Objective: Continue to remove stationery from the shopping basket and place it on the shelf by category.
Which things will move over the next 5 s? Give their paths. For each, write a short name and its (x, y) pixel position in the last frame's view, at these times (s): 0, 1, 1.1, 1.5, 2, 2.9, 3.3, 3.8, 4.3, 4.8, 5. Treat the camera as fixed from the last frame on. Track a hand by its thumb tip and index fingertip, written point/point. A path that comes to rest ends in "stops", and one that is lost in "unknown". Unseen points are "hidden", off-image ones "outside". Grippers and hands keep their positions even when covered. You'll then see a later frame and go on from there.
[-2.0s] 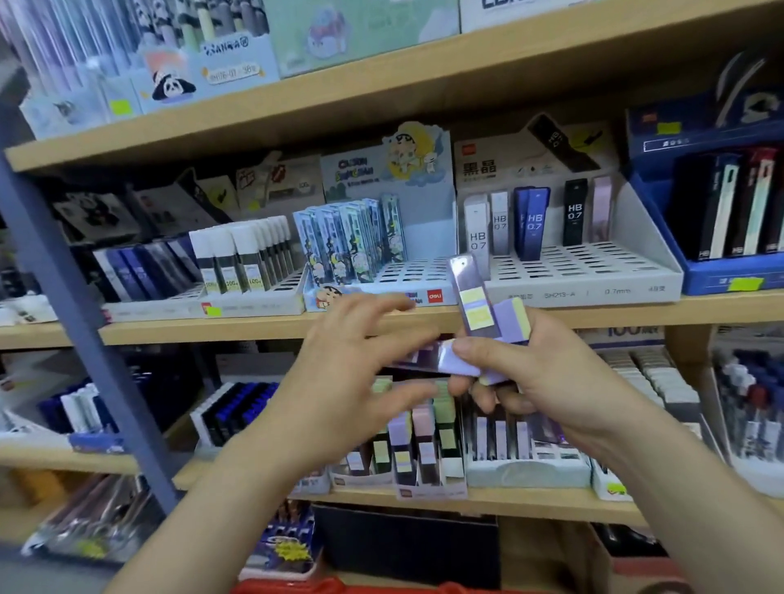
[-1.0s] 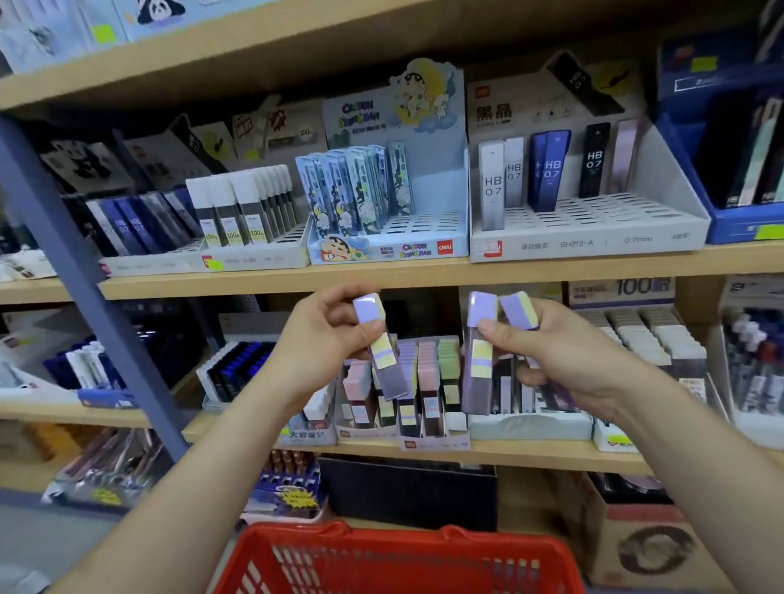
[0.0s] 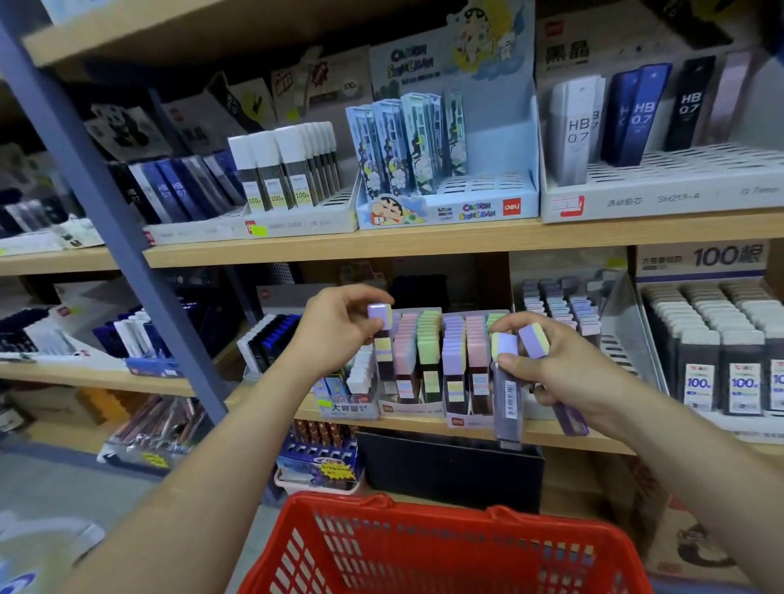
purple-capped pencil lead case: (506, 386) (426, 377) (428, 378) (429, 374) (432, 336) (388, 339) (390, 352) (375, 361) hidden hidden hidden
purple-capped pencil lead case: (551, 377) (488, 365) (486, 364) (485, 358) (470, 357) (436, 370) (426, 377) (407, 376) (370, 331) (386, 358) (388, 359)
left hand: (378, 319)/(391, 303) (386, 326)/(390, 319) (389, 324)/(392, 317) (401, 298)/(412, 297) (401, 306)/(406, 308) (380, 313)/(388, 303) (388, 331)/(386, 324) (413, 333)/(422, 320) (366, 306)/(367, 297) (384, 332)/(387, 315) (381, 329)/(387, 320)
right hand: (498, 356)/(488, 334) (436, 352)/(441, 339) (437, 349)/(439, 337) (430, 342)/(443, 329) (442, 309)/(420, 322) (445, 343)/(434, 333) (435, 350)/(437, 339) (413, 343)/(419, 335) (401, 377)/(378, 344) (426, 377)/(397, 329) (429, 380)/(405, 329)

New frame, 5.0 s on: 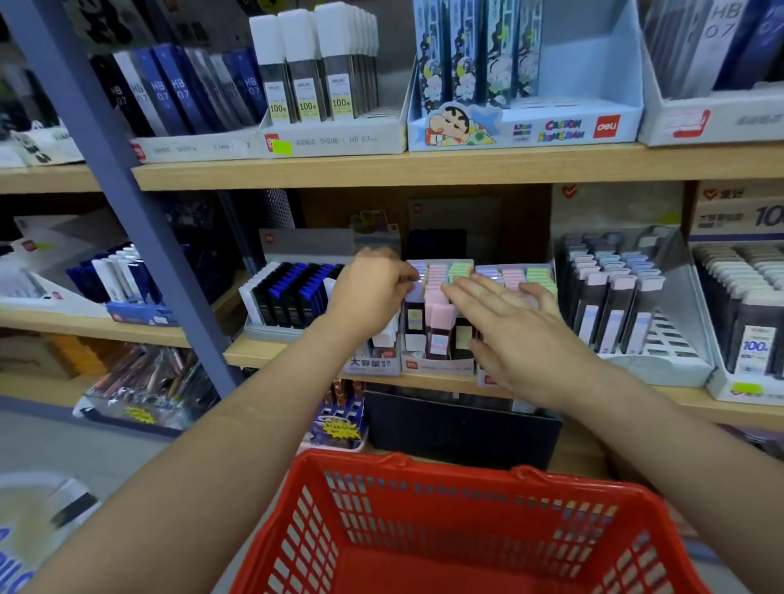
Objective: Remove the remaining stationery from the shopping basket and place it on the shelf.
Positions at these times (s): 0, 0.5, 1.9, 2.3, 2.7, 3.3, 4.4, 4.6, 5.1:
purple-capped pencil lead case: hidden outside hidden outside outside outside (387, 470) (456, 398) (439, 310)
green-capped pencil lead case: hidden hidden outside outside outside hidden (334, 433) (352, 342) (373, 240)
lavender lead case with yellow label: hidden hidden outside outside outside outside (413, 399) (463, 325) (475, 301)
white HB 0.7 lead case: hidden hidden outside outside outside hidden (464, 486) (492, 430) (515, 359)
left hand: (409, 279)/(414, 271) (388, 398)/(402, 419) outside outside outside outside/(375, 590) (367, 456)/(359, 434) (392, 371)/(384, 363) (397, 260)/(390, 273)
right hand: (470, 333)/(445, 277) (452, 469)/(460, 484) outside outside outside outside (391, 413)/(383, 438) (420, 349)/(412, 368) (449, 331)/(416, 300)

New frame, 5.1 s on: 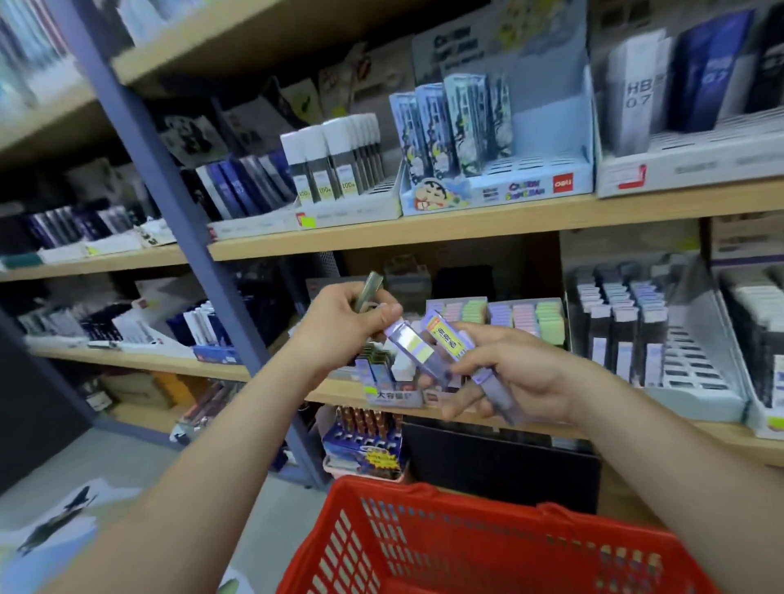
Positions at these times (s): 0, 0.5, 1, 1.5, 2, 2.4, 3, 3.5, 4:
purple-capped pencil lead case: (418, 350) (387, 323) (414, 353) (413, 350) (413, 350) (413, 350) (413, 350) hidden hidden
green-capped pencil lead case: (366, 295) (348, 291) (406, 323) (390, 316) (407, 320) (405, 323) (400, 311) (458, 345) (466, 358)
lavender lead case with yellow label: (451, 342) (470, 343) (464, 339) (468, 325) (479, 319) (466, 334) (526, 333) (530, 340) (506, 348)
white HB 0.7 lead case: (496, 392) (529, 403) (514, 390) (504, 389) (506, 387) (504, 398) (568, 385) (573, 385) (568, 378)
left hand: (398, 306)/(394, 317) (382, 295)/(380, 297) (428, 326)/(419, 310) (408, 330)/(420, 311) (400, 337)/(412, 295) (400, 295)/(409, 302) (400, 280)/(410, 268) (472, 329)/(476, 315) (478, 339)/(478, 333)
right hand: (445, 367)/(415, 340) (479, 370)/(456, 351) (470, 339)/(451, 344) (463, 337)/(466, 335) (459, 336)/(461, 328) (450, 338)/(449, 350) (523, 309)/(510, 325) (523, 323)/(506, 330) (504, 340)/(509, 335)

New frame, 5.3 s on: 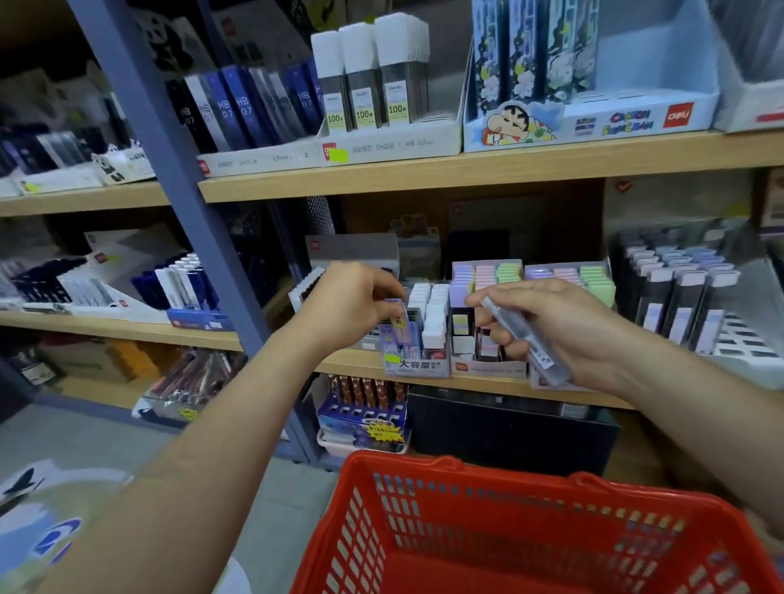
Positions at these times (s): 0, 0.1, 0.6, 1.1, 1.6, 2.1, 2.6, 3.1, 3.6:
lavender lead case with yellow label: (399, 326) (399, 331) (409, 338) (414, 338) (414, 338) hidden hidden hidden hidden
white HB 0.7 lead case: (527, 340) (529, 339) (530, 335) (497, 308) (503, 296) outside outside outside outside
left hand: (405, 305)/(404, 296) (405, 309)/(407, 297) (414, 334)/(408, 322) (465, 258)/(482, 257) (502, 248)/(501, 233) outside outside outside outside
right hand: (487, 293)/(465, 305) (492, 298)/(467, 304) (490, 277)/(468, 291) (499, 258)/(454, 296) (495, 319)/(481, 293) outside outside outside outside

